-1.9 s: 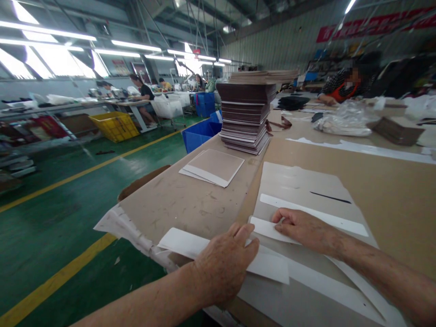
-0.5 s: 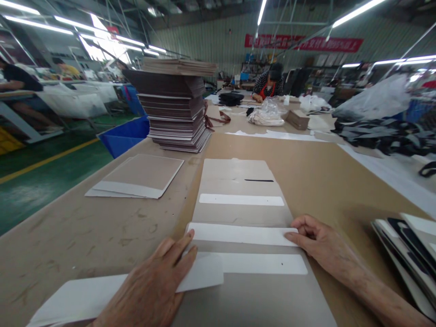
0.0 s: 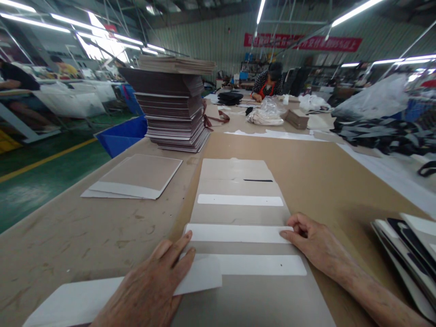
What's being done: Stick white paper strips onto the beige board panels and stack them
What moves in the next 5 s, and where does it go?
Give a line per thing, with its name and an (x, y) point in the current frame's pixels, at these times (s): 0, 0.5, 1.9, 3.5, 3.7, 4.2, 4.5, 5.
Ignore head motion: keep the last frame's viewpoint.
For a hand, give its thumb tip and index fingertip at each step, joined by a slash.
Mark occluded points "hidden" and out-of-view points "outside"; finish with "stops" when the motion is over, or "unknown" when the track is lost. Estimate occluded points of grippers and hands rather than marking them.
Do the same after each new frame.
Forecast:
bundle of white paper strips: (112, 294) (93, 296) hidden (110, 271) (139, 260) outside hidden outside
white paper strip: (238, 233) (234, 236) (235, 244) hidden hidden hidden hidden hidden
beige panel with white stripe and black back: (244, 282) (244, 282) (240, 265) outside stops
beige panel with white stripe: (240, 197) (240, 197) (240, 197) (240, 197) (244, 199) outside outside outside
left hand: (167, 290)/(195, 254) (181, 269)/(204, 237) unknown
right hand: (285, 230)/(289, 232) (283, 242)/(252, 229) outside/(229, 309) (415, 301)/(403, 318) (290, 229)/(285, 220) outside outside outside

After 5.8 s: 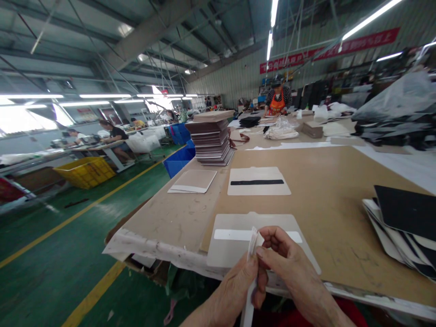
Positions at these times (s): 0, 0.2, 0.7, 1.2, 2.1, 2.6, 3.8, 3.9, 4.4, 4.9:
bundle of white paper strips: (250, 286) (244, 282) (232, 262) (247, 265) (185, 243) (186, 245) (187, 242) stops
white paper strip: hidden (256, 259) (260, 267) (270, 274) (261, 212) (245, 212) (246, 209) (246, 209) stops
left hand: (255, 254)/(267, 288) (256, 259)/(260, 270) (254, 281)/(253, 280) (256, 290)/(259, 290) (215, 239)/(224, 231) (213, 242)/(222, 236) (207, 243)/(224, 232) (207, 242)/(224, 232) (207, 246)/(222, 234) (207, 246)/(223, 234)
right hand: (257, 248)/(257, 241) (263, 243)/(261, 245) (290, 222)/(292, 226) (270, 284)/(265, 282) (251, 211)/(256, 216) (234, 215)/(238, 218) (285, 213)/(288, 214) (287, 214)/(290, 215) (289, 216)/(293, 215) (290, 216)/(292, 217)

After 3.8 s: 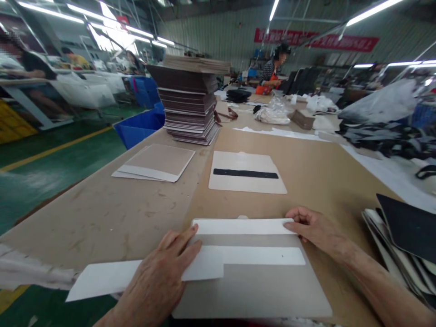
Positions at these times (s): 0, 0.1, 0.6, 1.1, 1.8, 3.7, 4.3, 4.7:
bundle of white paper strips: (133, 275) (131, 273) (134, 270) (130, 270) (139, 257) (166, 211) (184, 295) outside
white paper strip: (243, 226) (244, 226) (246, 224) (246, 225) (249, 237) outside stops
beige panel with black stripe: (246, 174) (246, 174) (246, 174) (246, 174) (246, 174) (246, 173) (245, 240) (249, 242)
left hand: (171, 270)/(200, 248) (172, 268)/(200, 247) (172, 270)/(197, 247) (172, 270)/(197, 248) (193, 255)/(213, 231) (212, 195)/(217, 195) (180, 300)/(188, 293) outside
right hand: (285, 223)/(286, 223) (287, 224)/(288, 224) (288, 226)/(292, 224) (288, 225)/(291, 227) (280, 239)/(255, 227) unknown

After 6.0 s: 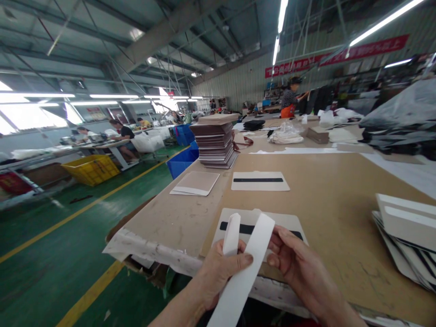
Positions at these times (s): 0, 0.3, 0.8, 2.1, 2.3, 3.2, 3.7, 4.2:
bundle of white paper strips: (231, 241) (250, 240) (218, 276) (192, 233) (192, 233) (192, 231) stops
white paper strip: (244, 275) (223, 304) (270, 289) (264, 217) (262, 216) (261, 216) (258, 216) (256, 216)
left hand: (254, 257)/(244, 255) (261, 270)/(256, 265) (229, 310)/(238, 308) (221, 233)/(226, 227) (221, 233)/(227, 224) (219, 232)/(228, 222) stops
right hand: (278, 232)/(268, 233) (263, 275)/(254, 259) (304, 288)/(307, 288) (237, 211)/(236, 213) (236, 212)/(236, 213) (283, 218)/(281, 215) (291, 218)/(294, 216) (291, 217)/(294, 216)

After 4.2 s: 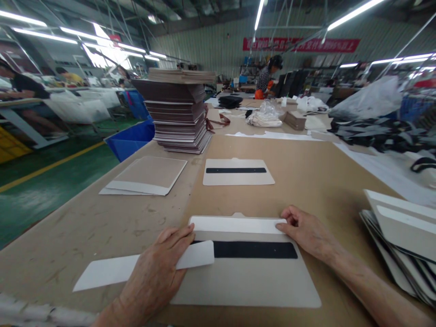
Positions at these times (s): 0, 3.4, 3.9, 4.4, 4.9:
bundle of white paper strips: (133, 267) (164, 206) (139, 249) outside outside
beige panel with black stripe: (237, 171) (237, 172) (237, 206) (245, 281) (245, 281)
left hand: (178, 259)/(196, 235) (208, 190)/(208, 187) (189, 235)/(199, 228) outside outside
right hand: (280, 223)/(283, 221) (272, 183)/(269, 178) (273, 231)/(270, 215) unknown

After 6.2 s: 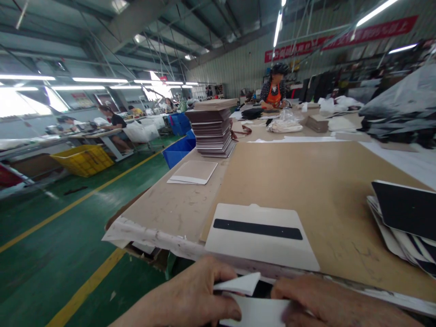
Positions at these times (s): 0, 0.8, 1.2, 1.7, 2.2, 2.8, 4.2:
bundle of white paper strips: (238, 284) (189, 225) (189, 226) (189, 226) (191, 227) (189, 223) (198, 219)
white paper strip: (262, 312) (282, 217) (266, 216) (260, 217) (259, 216) (257, 213) (250, 212)
left hand: (237, 321)/(239, 320) (219, 225)/(225, 219) (220, 227)/(223, 224) (219, 228)/(225, 216) (220, 228)/(226, 217) (216, 224)/(225, 214) (223, 220)/(236, 209)
right hand: (292, 319)/(290, 324) (253, 202)/(254, 208) (237, 204)/(237, 208) (233, 206)/(232, 210) (236, 207)/(236, 208) (290, 214)/(293, 213) (286, 219)/(267, 211)

